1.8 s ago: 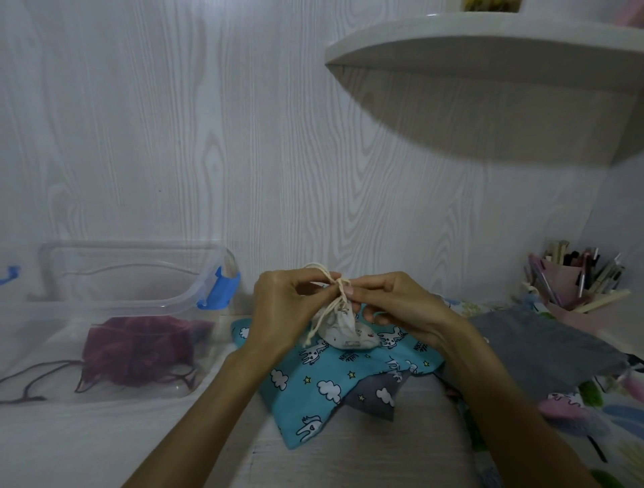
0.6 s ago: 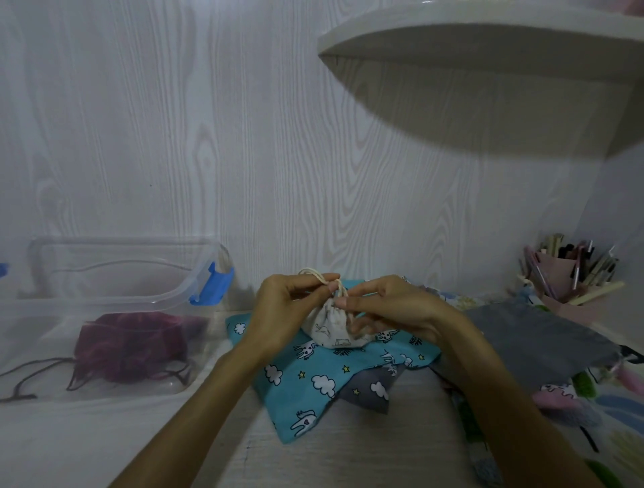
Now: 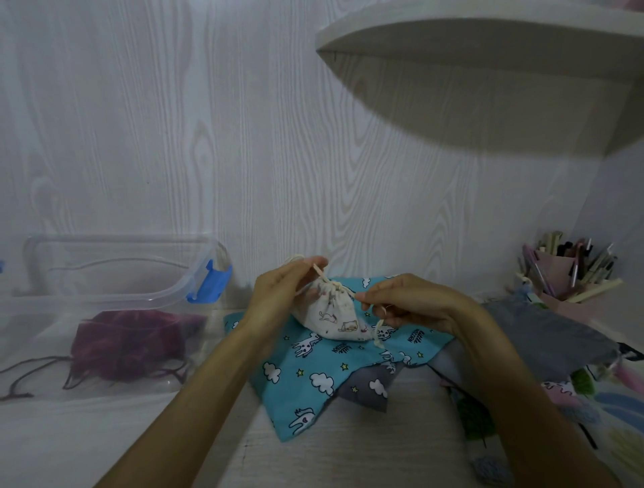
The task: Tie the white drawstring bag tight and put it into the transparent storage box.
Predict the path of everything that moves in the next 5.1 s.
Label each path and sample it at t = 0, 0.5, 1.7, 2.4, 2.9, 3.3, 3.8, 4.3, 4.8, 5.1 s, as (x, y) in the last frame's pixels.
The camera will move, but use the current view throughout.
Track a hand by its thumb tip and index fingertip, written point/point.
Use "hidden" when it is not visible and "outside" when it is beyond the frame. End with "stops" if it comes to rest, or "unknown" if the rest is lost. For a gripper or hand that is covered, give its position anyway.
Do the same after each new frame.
small white drawstring bag: (333, 314) (333, 322) (339, 332) (339, 329) (337, 328) (339, 329) (335, 324) (341, 334) (279, 251) (136, 182)
left hand: (314, 262)/(327, 261) (315, 255)/(330, 257) (339, 291)/(348, 305) (343, 303)/(338, 293) (330, 301)/(331, 282) (334, 291)/(332, 282) (320, 300)/(317, 298) (331, 315)/(328, 312) (267, 262)/(272, 242) (143, 164)/(134, 158)
right hand: (352, 298)/(359, 311) (334, 306)/(340, 324) (359, 291)/(358, 292) (335, 300)/(323, 293) (336, 300)/(334, 301) (338, 290)/(333, 292) (352, 308)/(350, 310) (335, 318)/(336, 300) (282, 202)/(279, 181) (201, 159)/(212, 152)

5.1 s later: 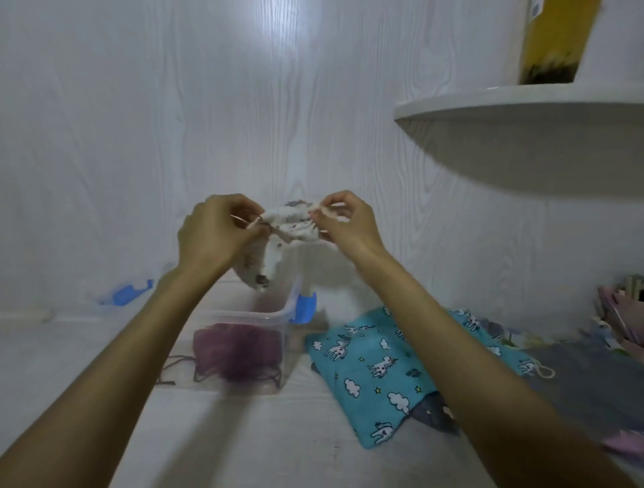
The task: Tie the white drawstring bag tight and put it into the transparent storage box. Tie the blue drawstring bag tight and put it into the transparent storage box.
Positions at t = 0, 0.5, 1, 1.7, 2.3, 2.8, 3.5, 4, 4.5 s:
small white drawstring bag: (272, 233) (241, 339) stops
blue unicorn-print drawstring bag: (387, 364) (387, 364) (403, 364) (412, 360) (404, 366) (419, 353) (422, 354) (409, 369) (405, 377)
left hand: (272, 218)/(265, 214) (293, 268)/(302, 264) (423, 368)/(400, 342) (403, 297)/(410, 303) (383, 294)/(390, 318) (377, 285)/(386, 310) (323, 274)/(337, 284) (353, 308)/(342, 313) (427, 363)/(406, 360)
right hand: (310, 214)/(319, 208) (320, 277)/(309, 280) (453, 353)/(475, 332) (424, 313)/(417, 297) (456, 364)/(463, 371) (500, 312)/(506, 336) (586, 296)/(590, 305) (527, 338)/(549, 348) (462, 369)/(473, 365)

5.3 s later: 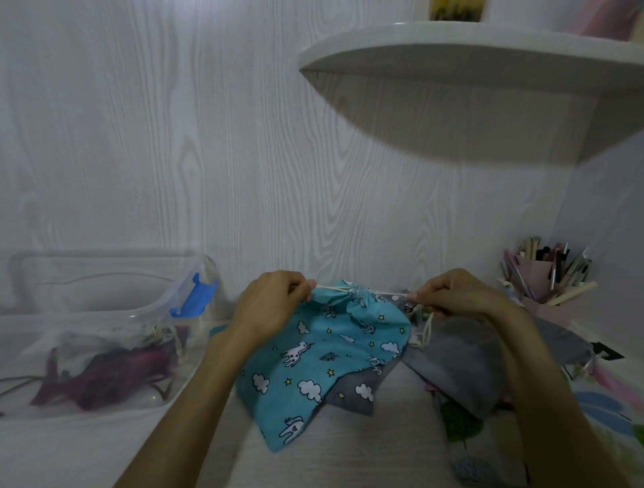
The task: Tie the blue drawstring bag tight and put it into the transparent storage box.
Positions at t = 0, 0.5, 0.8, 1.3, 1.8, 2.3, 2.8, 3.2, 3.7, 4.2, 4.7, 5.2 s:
blue unicorn-print drawstring bag: (312, 352) (312, 356) (312, 356) (312, 356) (311, 360) (306, 371) (313, 366) (310, 361) (311, 359) stops
left hand: (313, 274)/(305, 300) (337, 286)/(337, 289) (316, 293)/(322, 283) (354, 279)/(361, 272) (337, 286)/(345, 294) (400, 349)/(393, 362) (360, 288)/(356, 316) (356, 296)/(361, 309) (360, 302)/(361, 293) (333, 296)/(337, 281) (338, 281)/(333, 276) (339, 288)/(345, 281)
right hand: (407, 297)/(412, 307) (324, 313)/(319, 294) (329, 273)/(331, 284) (338, 252)/(329, 258) (379, 295)/(391, 311) (344, 267)/(345, 264) (374, 253)/(356, 255) (360, 282)/(362, 280) (362, 306)/(349, 288) (340, 302)/(340, 301) (335, 287)/(326, 287) (348, 287)/(349, 289)

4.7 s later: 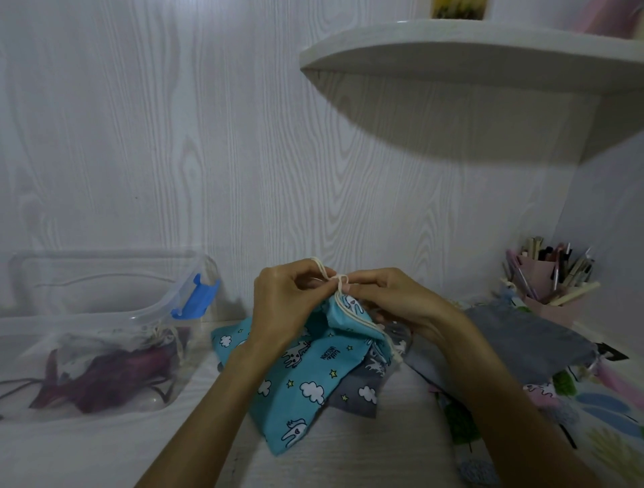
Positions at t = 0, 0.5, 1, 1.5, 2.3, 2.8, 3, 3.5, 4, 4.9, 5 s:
left hand: (340, 282)/(336, 276) (342, 289)/(348, 281) (325, 262)/(328, 268) (340, 279)/(339, 285) (332, 267)/(332, 284) (334, 253)/(352, 254) (338, 282)/(354, 295) (378, 319)/(359, 344) (342, 321)/(355, 342) (339, 288)/(348, 309) (344, 293)/(350, 313)
right hand: (338, 288)/(329, 288) (351, 287)/(352, 289) (343, 264)/(338, 270) (410, 263)/(408, 258) (380, 286)/(375, 290) (374, 320)/(369, 330) (364, 329)/(369, 337) (330, 258)/(345, 295) (362, 279)/(363, 301) (393, 283)/(416, 277) (384, 275)/(389, 255)

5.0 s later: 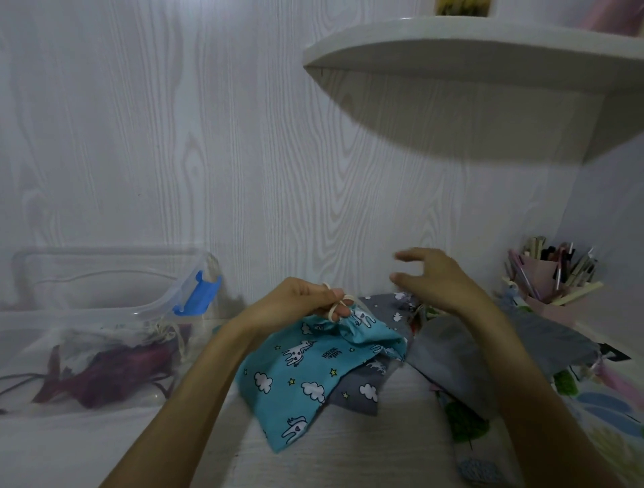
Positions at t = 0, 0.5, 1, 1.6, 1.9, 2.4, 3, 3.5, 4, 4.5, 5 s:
blue unicorn-print drawstring bag: (312, 356) (313, 356) (314, 356) (313, 355) (312, 354) (314, 354) (306, 359) (308, 341) (319, 322) (256, 245) (27, 232)
left hand: (345, 291)/(351, 310) (341, 298)/(349, 296) (347, 310)/(349, 298) (343, 295)/(340, 286) (343, 286)/(336, 279) (337, 298)/(332, 298) (312, 341)/(301, 293) (268, 338)/(243, 326) (278, 341)/(276, 295) (217, 175)/(216, 203) (4, 172)/(1, 189)
right hand: (386, 273)/(391, 253) (355, 304)/(353, 299) (346, 306)/(334, 296) (347, 297)/(343, 303) (340, 295)/(333, 296) (372, 304)/(372, 306) (340, 322)/(356, 295) (354, 288)/(345, 272) (353, 231)/(341, 216) (273, 197)/(268, 182) (77, 234)/(52, 202)

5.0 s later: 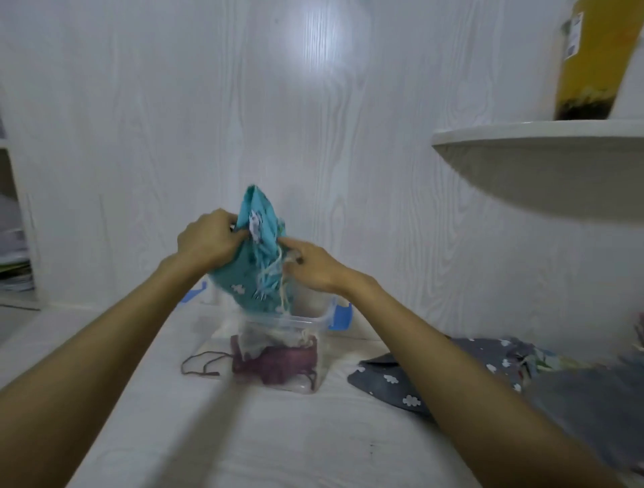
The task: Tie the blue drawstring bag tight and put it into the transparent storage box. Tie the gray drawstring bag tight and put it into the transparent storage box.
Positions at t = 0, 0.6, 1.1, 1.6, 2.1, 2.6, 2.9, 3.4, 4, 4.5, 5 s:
blue unicorn-print drawstring bag: (254, 262) (218, 330) stops
gray unicorn-print drawstring bag: (423, 375) (423, 375) (447, 384) (435, 393) (431, 379) (444, 382) (446, 371) (431, 378) (442, 371) (443, 385) (437, 395)
left hand: (250, 226)/(242, 234) (261, 288)/(262, 289) (429, 350)/(425, 345) (446, 363)/(440, 330) (400, 320)/(395, 304) (441, 331)/(447, 305) (421, 302)/(421, 317) (391, 314)/(378, 335) (377, 271)/(380, 287) (360, 250)/(370, 265) (469, 368)/(461, 333)
right hand: (284, 266)/(268, 244) (320, 296)/(300, 302) (458, 371)/(451, 346) (446, 327)/(445, 321) (472, 341)/(480, 351) (465, 341)/(468, 333) (506, 318)/(493, 325) (490, 323)/(526, 354) (559, 306)/(591, 333) (610, 322)/(616, 337) (531, 380)/(494, 344)

